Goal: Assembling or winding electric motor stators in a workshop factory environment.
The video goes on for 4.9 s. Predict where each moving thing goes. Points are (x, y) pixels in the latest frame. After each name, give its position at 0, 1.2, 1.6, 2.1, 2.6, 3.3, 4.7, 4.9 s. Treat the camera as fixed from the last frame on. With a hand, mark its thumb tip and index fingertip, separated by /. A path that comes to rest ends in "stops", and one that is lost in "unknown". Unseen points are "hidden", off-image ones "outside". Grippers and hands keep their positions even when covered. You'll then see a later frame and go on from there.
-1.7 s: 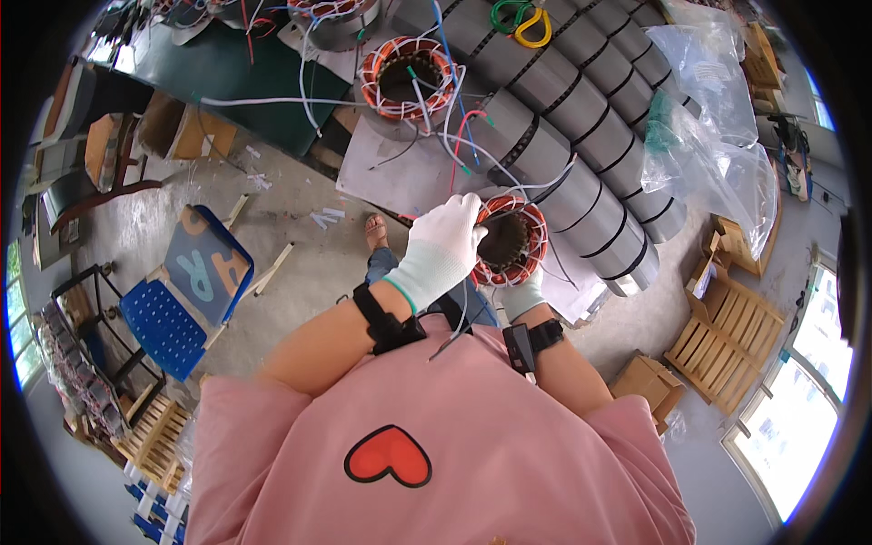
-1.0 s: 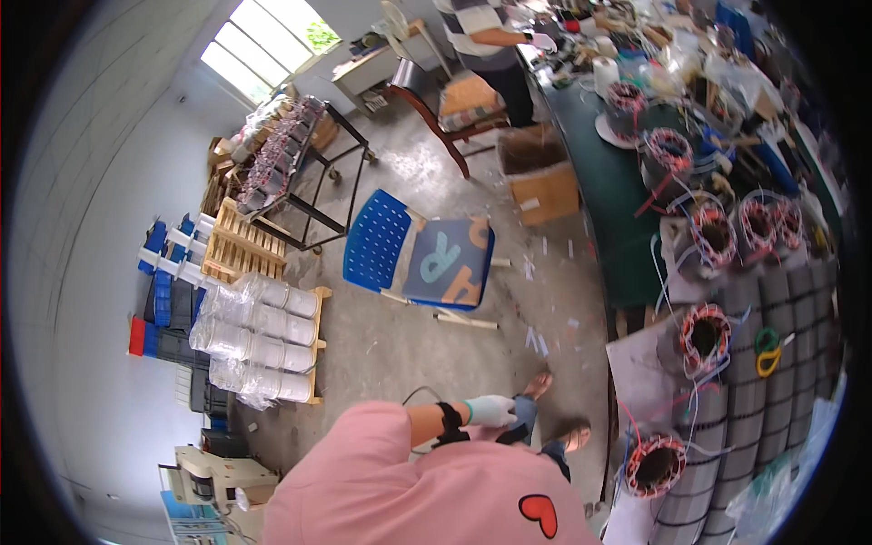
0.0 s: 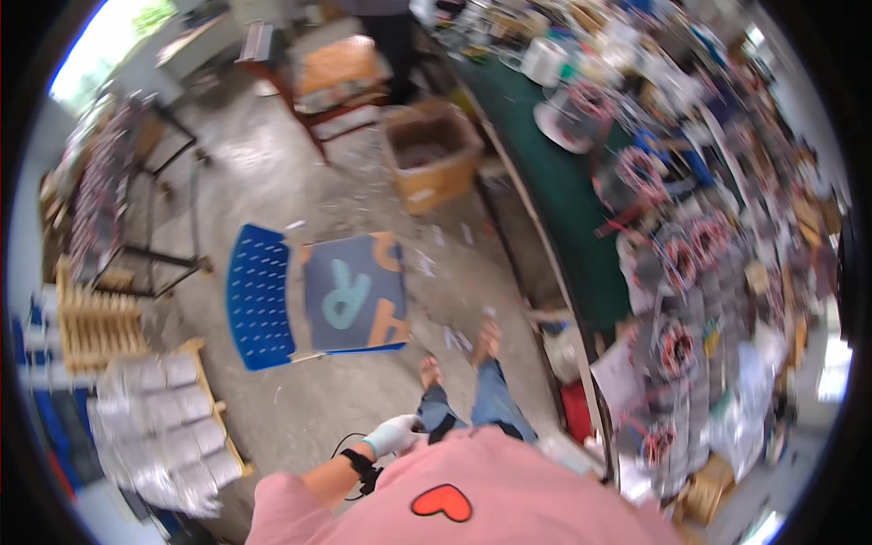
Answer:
copper-wound stator with lead wires: (580, 116) (580, 116) (580, 116) (580, 116) (580, 116) (580, 116) (573, 132) (576, 127)
white round pad: (561, 128) (561, 128) (561, 128) (561, 128) (561, 128) (561, 128) (539, 157) (543, 157)
blue chair with cushion: (324, 294) (319, 273) (307, 303) (282, 333) (389, 248) hidden hidden hidden
left hand: (422, 437)/(423, 433) (415, 243)/(410, 246) (399, 265)/(408, 263) (398, 298)/(393, 300) (455, 197)/(453, 202) (534, 93)/(546, 88) (562, 112)/(567, 116) (549, 111)/(553, 114)
right hand: (523, 423)/(521, 427) (528, 320)/(523, 333) (533, 198)/(539, 178) (525, 196)/(528, 188) (520, 191)/(520, 173) (527, 203)/(530, 195) (593, 156)/(591, 156) (598, 145)/(591, 140)

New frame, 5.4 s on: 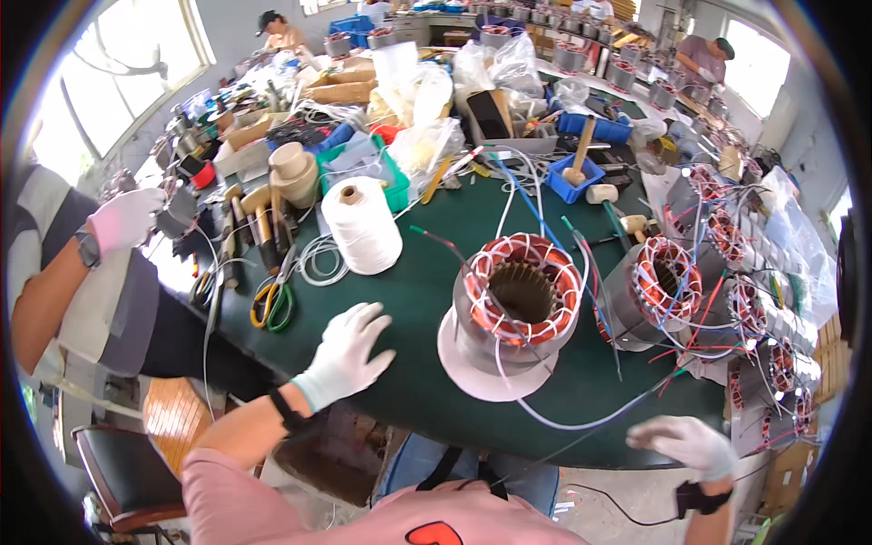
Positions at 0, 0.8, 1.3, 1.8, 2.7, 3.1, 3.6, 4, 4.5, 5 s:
clear plastic bag of dark parts: (515, 65) (505, 62) (516, 37) (467, 31) (321, 109) (309, 125) (339, 108) (308, 144) (312, 153) (323, 153)
left hand: (383, 356)/(384, 320) (349, 375)/(360, 345) (350, 371)/(360, 346) (350, 368)/(361, 340) (345, 363)/(357, 337) (329, 339)/(338, 321) (329, 128)/(334, 112) (331, 163)/(331, 153) (335, 175)/(343, 171) (419, 299)/(430, 299)
right hand: (654, 439)/(636, 430) (503, 59)/(526, 67) outside outside (410, 97)/(398, 90) (778, 240)/(767, 211) (666, 480)/(655, 474) (605, 462)/(596, 457) (572, 432)/(569, 422) (562, 345)/(554, 331)

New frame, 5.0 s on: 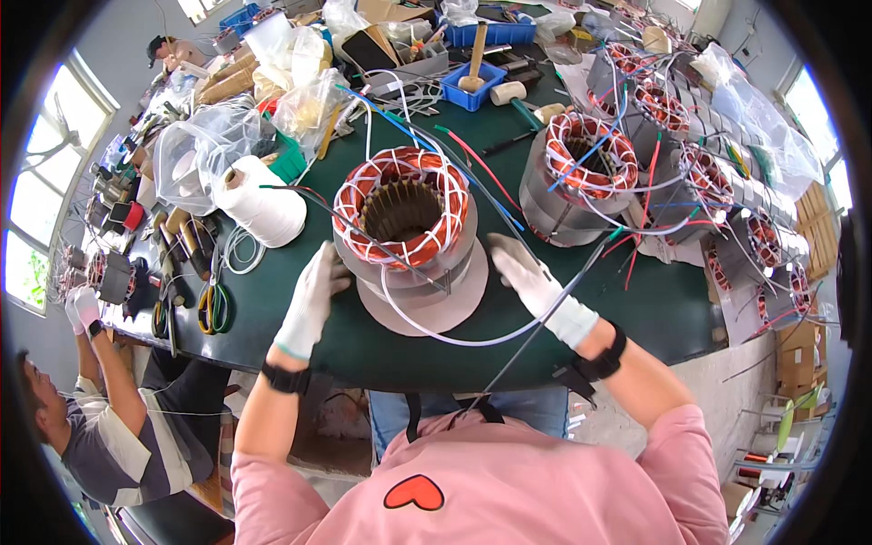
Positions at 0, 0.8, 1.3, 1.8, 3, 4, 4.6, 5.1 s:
copper-wound stator with lead wires: (405, 225) (413, 259) (416, 248) stops
white round pad: (425, 300) (435, 338) (432, 315) stops
phone with picture case: (368, 50) (368, 50) (368, 50) (368, 50) (350, 59) (344, 68) stops
left hand: (334, 251)/(349, 247) (340, 260)/(359, 249) (335, 273)/(346, 263) (346, 317)/(343, 295) (367, 76)/(356, 85) (312, 259)/(314, 254) (228, 263)/(226, 251) (184, 175)/(191, 172)
right hand: (496, 255)/(488, 242) (471, 224)/(454, 234) (556, 326)/(535, 325) (764, 444)/(827, 316) (561, 363)/(553, 351) (538, 386)/(525, 380) (489, 403)/(475, 397) (466, 410)/(451, 405)

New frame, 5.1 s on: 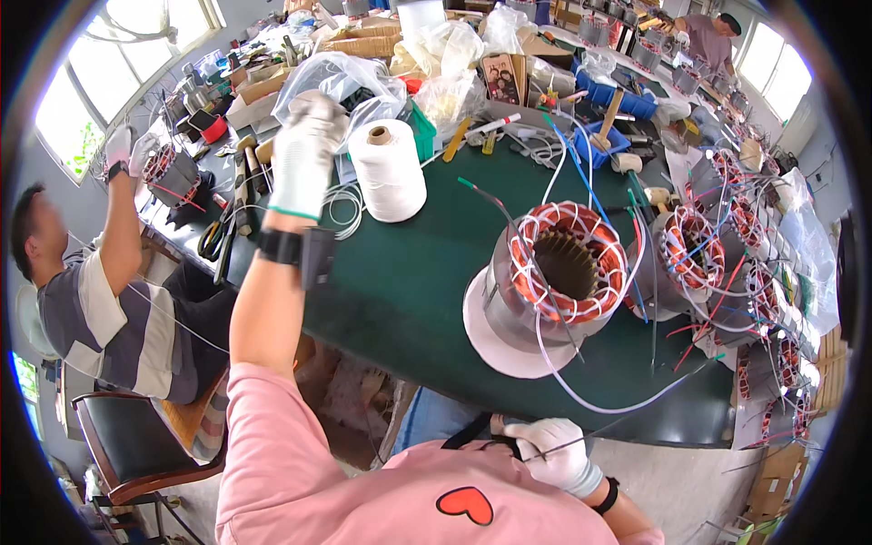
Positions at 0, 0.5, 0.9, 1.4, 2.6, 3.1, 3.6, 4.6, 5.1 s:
white lacing cord: (341, 211) (341, 211) (341, 211) (341, 211) (348, 294) (345, 320) (431, 349) (477, 411) (492, 422)
yellow and green scissors: (289, 249) (293, 249) (287, 248) (276, 264) (260, 260) stops
left hand: (334, 103)/(339, 104) (289, 221)/(291, 217) (392, 197)/(392, 199) (299, 284)/(300, 279) (365, 400)/(377, 391) (300, 232)/(294, 231) (381, 361)/(395, 352) (512, 480)/(517, 472) (524, 485)/(529, 473)
right hand: (522, 437)/(513, 429) (479, 454)/(468, 446) (478, 453)/(468, 446) (484, 444)/(472, 437) (392, 405)/(367, 378) (544, 449)/(528, 456) (576, 494)/(574, 492) (544, 477)/(540, 470) (540, 480)/(540, 468)

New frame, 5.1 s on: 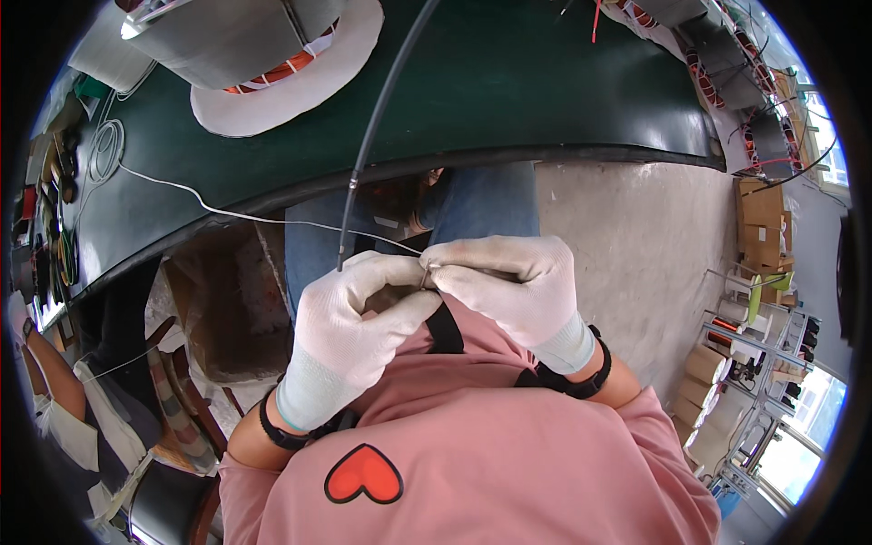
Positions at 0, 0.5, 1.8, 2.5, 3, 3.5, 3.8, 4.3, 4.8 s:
white lacing cord: (252, 217) (262, 214) (236, 212) (208, 213) (193, 223) (253, 202) (185, 200) (149, 215) (161, 201)
thin metal lacing needle: (456, 274) (487, 270) (470, 266) (446, 268) hidden hidden hidden hidden hidden
left hand: (426, 298)/(425, 275) (438, 297)/(435, 272) (417, 276)/(422, 257) (394, 276)/(400, 260) (462, 347)/(465, 309) (37, 243)/(31, 223) unknown
right hand: (443, 278)/(431, 256) (452, 276)/(440, 257) (434, 278)/(432, 264) (421, 277)/(421, 268) (447, 273)/(427, 250) (741, 261)/(737, 238) (755, 299)/(759, 285) (760, 345)/(764, 336) (686, 213)/(659, 198)

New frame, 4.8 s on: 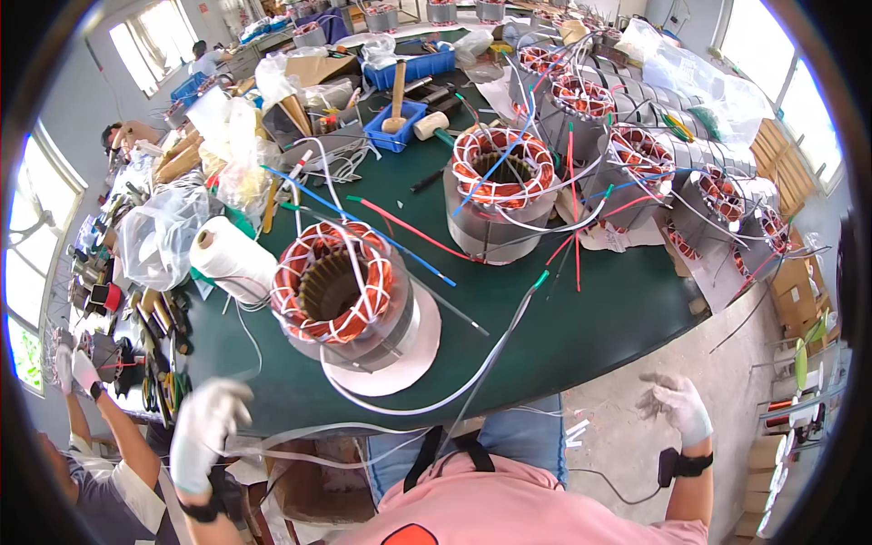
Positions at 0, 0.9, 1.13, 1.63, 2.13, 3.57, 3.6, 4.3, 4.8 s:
white lacing cord: (334, 436) (266, 344) (319, 351) (474, 357) (619, 347) (575, 327) (573, 330) (568, 345) (558, 338)
left hand: (238, 409)/(242, 396) (316, 198)/(315, 196) (294, 187)/(282, 183) (311, 193)/(314, 173) (281, 366)/(281, 346) (311, 387)/(303, 370) (310, 386)/(302, 370) (316, 376)/(313, 361) (310, 381)/(306, 366)
right hand: (659, 386)/(646, 374) (568, 344)/(553, 337) (568, 349)/(552, 341) (554, 347)/(543, 333) (571, 215)/(566, 203) (556, 169)/(564, 168) (564, 179)/(571, 178) (559, 150)/(548, 159) (524, 145)/(513, 154)

